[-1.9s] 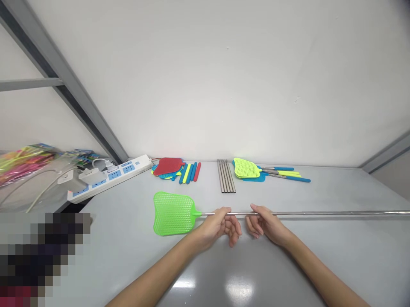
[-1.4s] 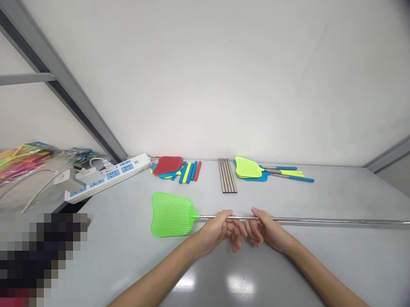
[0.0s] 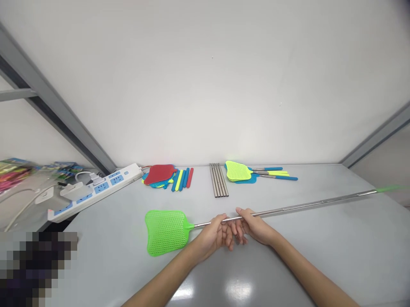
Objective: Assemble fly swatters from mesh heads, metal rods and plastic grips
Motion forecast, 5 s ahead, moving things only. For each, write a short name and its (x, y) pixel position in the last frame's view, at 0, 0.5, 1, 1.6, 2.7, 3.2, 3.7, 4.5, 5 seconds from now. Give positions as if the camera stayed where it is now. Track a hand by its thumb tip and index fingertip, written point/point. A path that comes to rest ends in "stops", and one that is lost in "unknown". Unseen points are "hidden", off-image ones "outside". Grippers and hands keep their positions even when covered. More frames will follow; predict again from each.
green fly swatter with telescopic metal rod: (272, 211) (275, 212) (263, 206) (267, 211) (268, 215) (264, 213) (267, 210) (265, 217) (260, 213)
left hand: (226, 213)/(238, 233) (224, 211)/(234, 232) (220, 207)/(232, 230) (220, 208)/(232, 230) (225, 213)/(234, 238) (225, 213)/(234, 236) (223, 212)/(229, 230) (225, 213)/(233, 241) (224, 212)/(232, 233)
right hand: (237, 208)/(238, 234) (237, 209)/(245, 228) (242, 202)/(248, 220) (244, 205)/(248, 226) (241, 210)/(241, 236) (240, 208)/(241, 228) (247, 207)/(248, 225) (243, 214)/(244, 234) (243, 208)/(240, 231)

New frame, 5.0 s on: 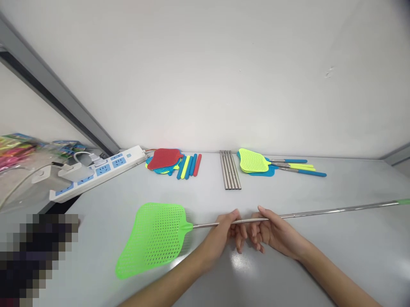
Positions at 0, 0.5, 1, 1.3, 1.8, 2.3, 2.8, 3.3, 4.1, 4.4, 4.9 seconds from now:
green fly swatter with telescopic metal rod: (286, 217) (290, 219) (293, 223) (294, 223) (297, 225) (298, 225) (297, 222) (299, 221) (304, 229) (308, 225) (308, 222)
left hand: (237, 210)/(247, 237) (202, 195)/(218, 211) (218, 199)/(239, 216) (221, 202)/(245, 218) (227, 209)/(253, 219) (234, 213)/(260, 221) (230, 207)/(253, 214) (204, 201)/(233, 212) (231, 211)/(255, 223) (238, 216)/(261, 223) (238, 215)/(260, 219)
right hand: (260, 207)/(256, 235) (261, 206)/(257, 230) (263, 210)/(260, 234) (264, 212)/(260, 235) (261, 216)/(257, 241) (260, 217)/(258, 246) (259, 213)/(268, 238) (261, 209)/(265, 234) (261, 217)/(262, 249) (262, 218)/(263, 250) (262, 215)/(259, 242)

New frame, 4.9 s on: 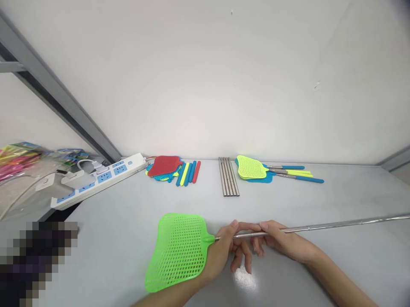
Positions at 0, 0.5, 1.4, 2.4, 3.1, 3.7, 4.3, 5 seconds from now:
green fly swatter with telescopic metal rod: (304, 229) (306, 229) (308, 231) (309, 234) (310, 234) (303, 226) (298, 223) (301, 233)
left hand: (236, 222)/(258, 226) (225, 214)/(248, 224) (201, 210)/(219, 210) (213, 214)/(232, 217) (217, 215)/(234, 214) (215, 213)/(230, 211) (215, 211)/(231, 211) (215, 215)/(233, 219)
right hand: (259, 222)/(257, 250) (259, 220)/(258, 242) (260, 215)/(257, 238) (265, 213)/(254, 241) (263, 217)/(251, 239) (261, 214)/(250, 236) (259, 213)/(250, 231) (258, 216)/(253, 240)

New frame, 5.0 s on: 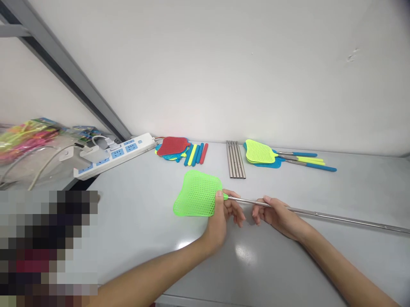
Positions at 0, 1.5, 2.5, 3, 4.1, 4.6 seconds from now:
green fly swatter with telescopic metal rod: (305, 212) (314, 211) (311, 203) (308, 212) (316, 223) (311, 208)
left hand: (220, 192)/(237, 197) (215, 181)/(230, 187) (209, 195)/(227, 193) (208, 198)/(227, 195) (214, 192)/(230, 192) (209, 187)/(223, 185)
right hand: (263, 196)/(256, 216) (248, 183)/(245, 197) (244, 190)/(245, 216) (240, 196)/(237, 218) (243, 191)/(239, 210) (254, 182)/(252, 200)

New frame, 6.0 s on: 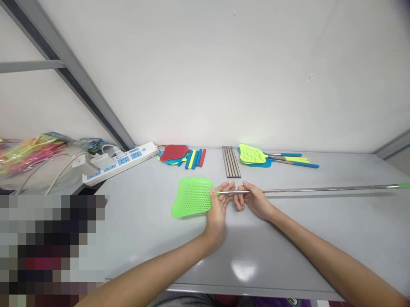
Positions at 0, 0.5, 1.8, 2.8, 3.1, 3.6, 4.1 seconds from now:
green fly swatter with telescopic metal rod: (293, 190) (296, 191) (295, 196) (287, 185) (287, 185) (281, 185) (281, 186)
left hand: (213, 187)/(229, 183) (218, 188)/(232, 181) (222, 186)/(238, 187) (208, 182)/(216, 184) (207, 181)/(216, 183) (204, 195)/(218, 194) (201, 198)/(217, 198)
right hand: (244, 182)/(243, 203) (245, 181)/(243, 203) (243, 183)/(241, 205) (274, 170)/(271, 186) (272, 170)/(270, 185) (261, 175)/(262, 192) (256, 181)/(259, 197)

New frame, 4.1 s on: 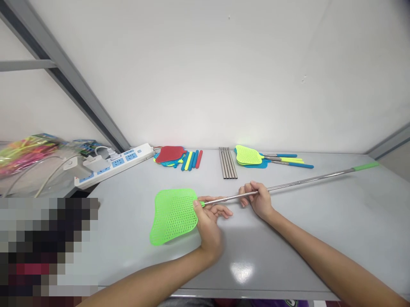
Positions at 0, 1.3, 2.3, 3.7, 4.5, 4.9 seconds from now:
green fly swatter with telescopic metal rod: (275, 188) (276, 190) (269, 183) (259, 186) stops
left hand: (197, 200)/(213, 200) (205, 196)/(219, 198) (199, 180)/(212, 183) (224, 185)/(226, 191) (236, 191)/(233, 190) (234, 189)/(233, 189)
right hand: (252, 182)/(255, 198) (244, 184)/(246, 204) (261, 170)/(261, 184) (246, 178)/(245, 192) (244, 178)/(242, 195) (242, 179)/(242, 197)

